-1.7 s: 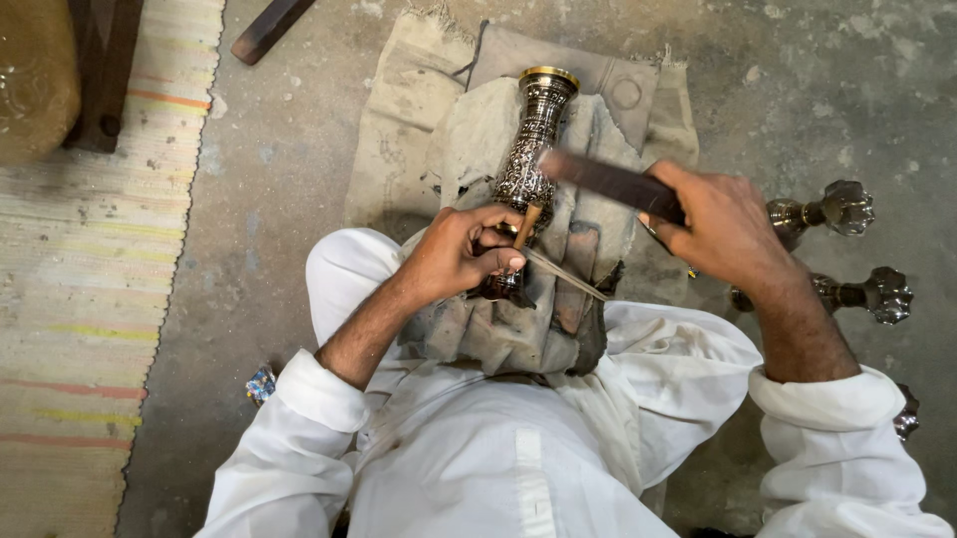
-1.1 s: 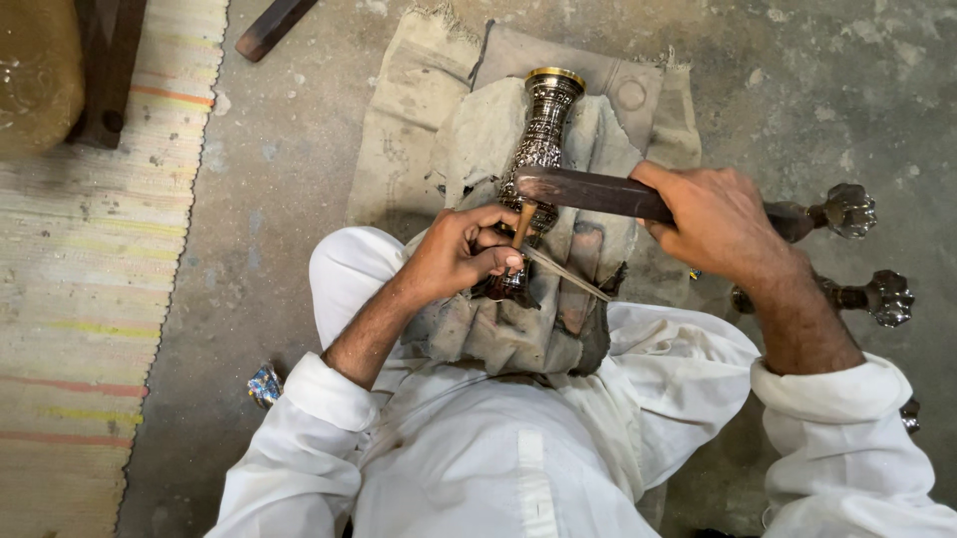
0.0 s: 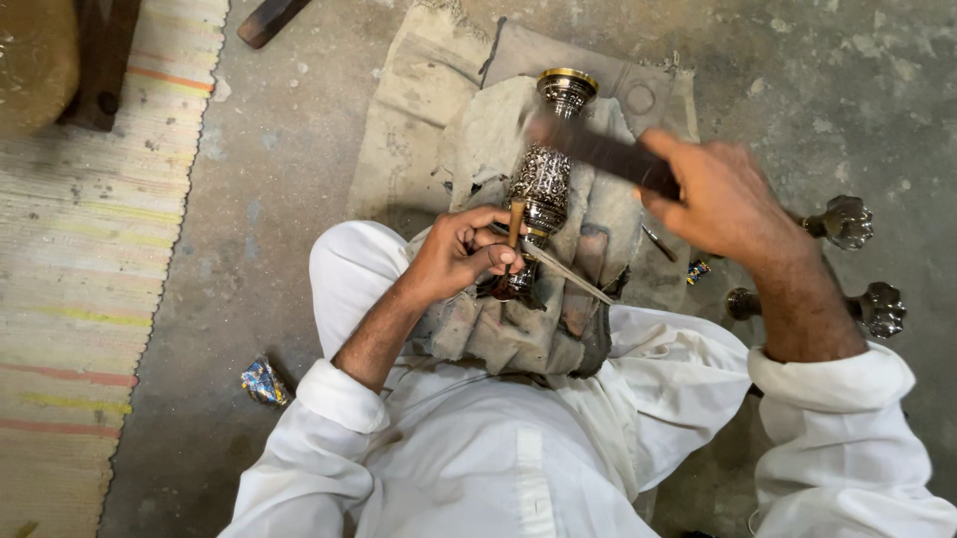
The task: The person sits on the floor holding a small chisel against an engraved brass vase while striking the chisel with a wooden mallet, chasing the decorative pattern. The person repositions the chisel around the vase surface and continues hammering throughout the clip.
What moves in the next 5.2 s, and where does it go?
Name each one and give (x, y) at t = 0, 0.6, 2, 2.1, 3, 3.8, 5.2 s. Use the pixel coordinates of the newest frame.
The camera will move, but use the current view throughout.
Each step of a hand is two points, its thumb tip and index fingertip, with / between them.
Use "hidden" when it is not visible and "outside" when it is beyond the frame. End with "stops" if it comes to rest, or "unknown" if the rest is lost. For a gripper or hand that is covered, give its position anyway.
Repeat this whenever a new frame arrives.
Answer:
dark wooden mallet stick: (636, 166) (648, 212) (676, 223) (663, 239) (662, 250) (658, 248) (657, 235)
small wooden-handled chisel: (513, 235) (516, 218) (542, 237) (541, 237) (542, 239) (534, 231) (542, 230)
left hand: (511, 250)/(521, 225) (518, 244)/(521, 212) (537, 260)/(547, 224) (534, 260)/(544, 225) (533, 258)/(544, 224) (528, 249)/(535, 214) (537, 254)/(544, 213)
right hand: (648, 198)/(639, 165) (637, 245)/(650, 220) (668, 252)/(682, 228) (667, 253)/(683, 229) (674, 267)/(682, 237) (674, 266)/(674, 242) (620, 262)/(636, 246)

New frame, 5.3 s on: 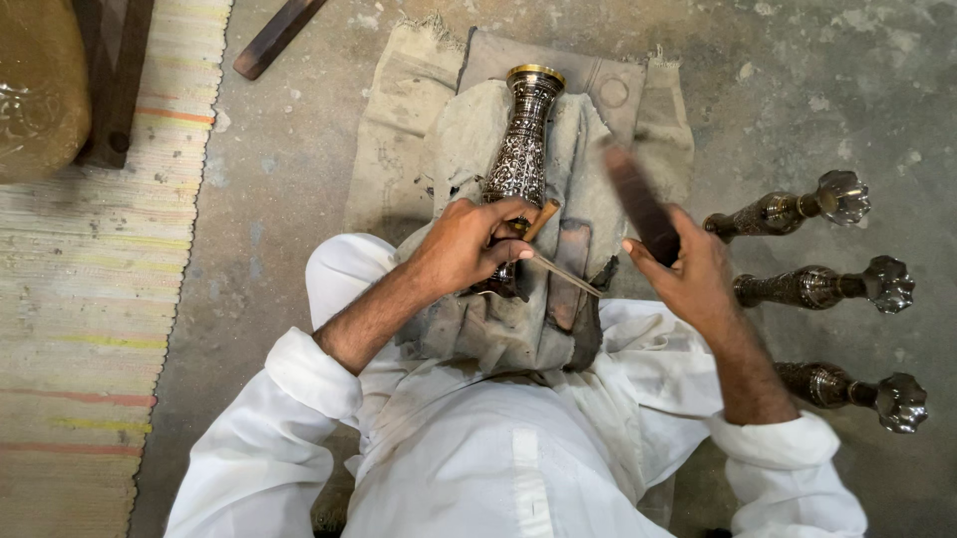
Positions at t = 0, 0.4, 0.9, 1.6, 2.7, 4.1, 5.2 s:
dark wooden mallet stick: (652, 224) (646, 234) (669, 225) (676, 217) (658, 235) (653, 203) (644, 205)
left hand: (532, 253)/(534, 214) (533, 254)/(538, 221) (532, 256)/(540, 220) (530, 259)/(540, 224) (533, 257)/(540, 221) (522, 256)/(525, 217) (513, 255)/(522, 219)
right hand: (629, 251)/(638, 220) (646, 254)/(653, 227) (653, 246)/(667, 222) (652, 251)/(670, 226) (665, 253)/(667, 221) (662, 220)/(657, 189) (662, 218)/(655, 188)

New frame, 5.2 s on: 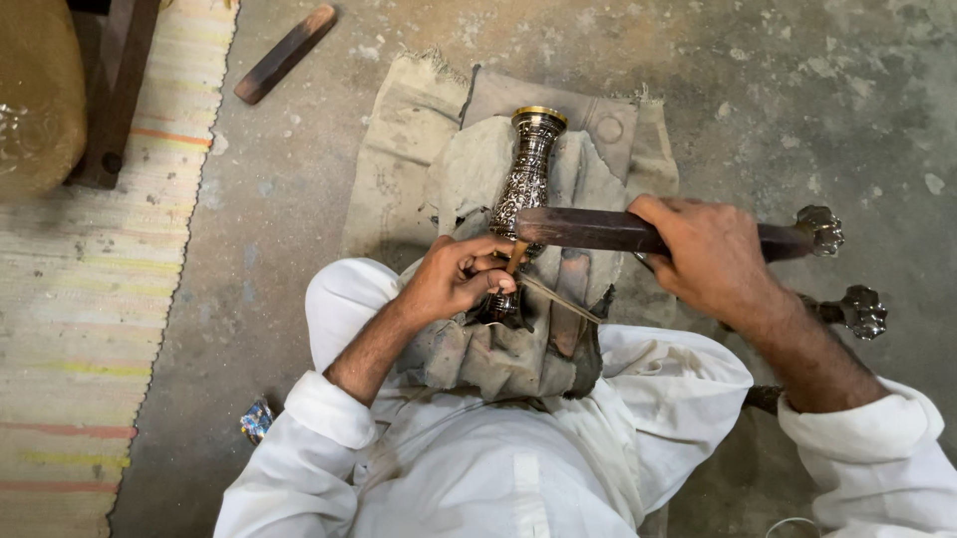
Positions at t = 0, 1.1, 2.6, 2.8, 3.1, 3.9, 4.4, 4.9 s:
dark wooden mallet stick: (636, 233) (662, 192) (628, 274) (645, 250) (647, 234) (631, 250) (657, 219) (649, 220)
small wooden-handled chisel: (514, 262) (525, 250) (536, 258) (534, 256) stops
left hand: (509, 279)/(519, 245) (522, 274)/(523, 239) (532, 284)/(536, 246) (532, 283)/(535, 246) (532, 285)/(533, 249) (530, 283)/(531, 244) stops
right hand: (653, 246)/(646, 217) (668, 231)/(662, 196) (609, 303)/(612, 267) (620, 282)/(632, 256) (642, 272)/(650, 243) (636, 267)/(645, 240) (643, 261)/(654, 233) (642, 253)/(654, 231)

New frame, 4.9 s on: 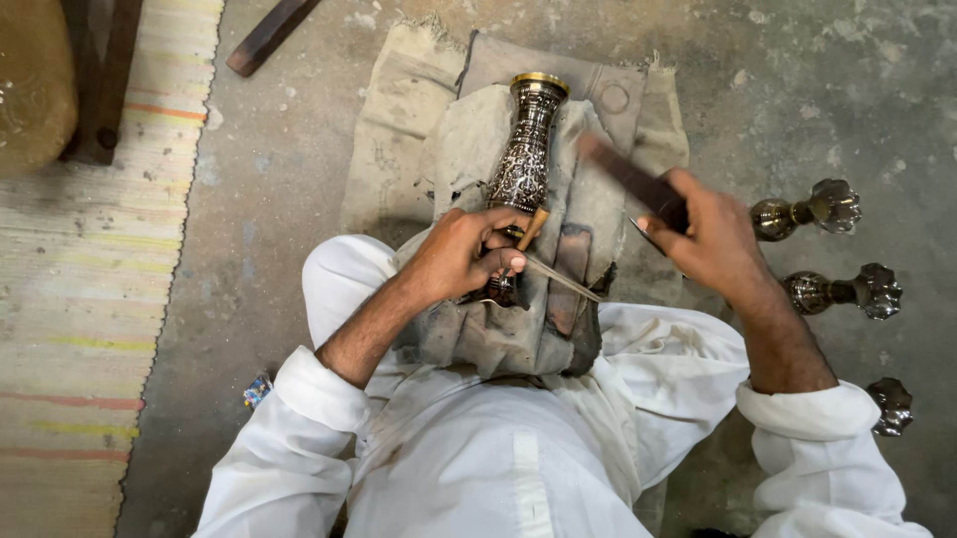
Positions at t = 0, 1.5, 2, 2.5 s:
dark wooden mallet stick: (655, 196) (639, 200) (620, 219) (540, 279)
small wooden-handled chisel: (528, 236) (517, 235) (462, 219) (463, 221)
thin metal engraving rod: (561, 279) (563, 276) (543, 264) (490, 239)
left hand: (523, 262)/(533, 228) (516, 255)/(524, 223) (474, 234)/(470, 207) (473, 238)/(468, 208)
right hand: (647, 231)/(660, 208) (652, 212)/(652, 177) (600, 261)/(622, 236) (527, 311)/(549, 289)

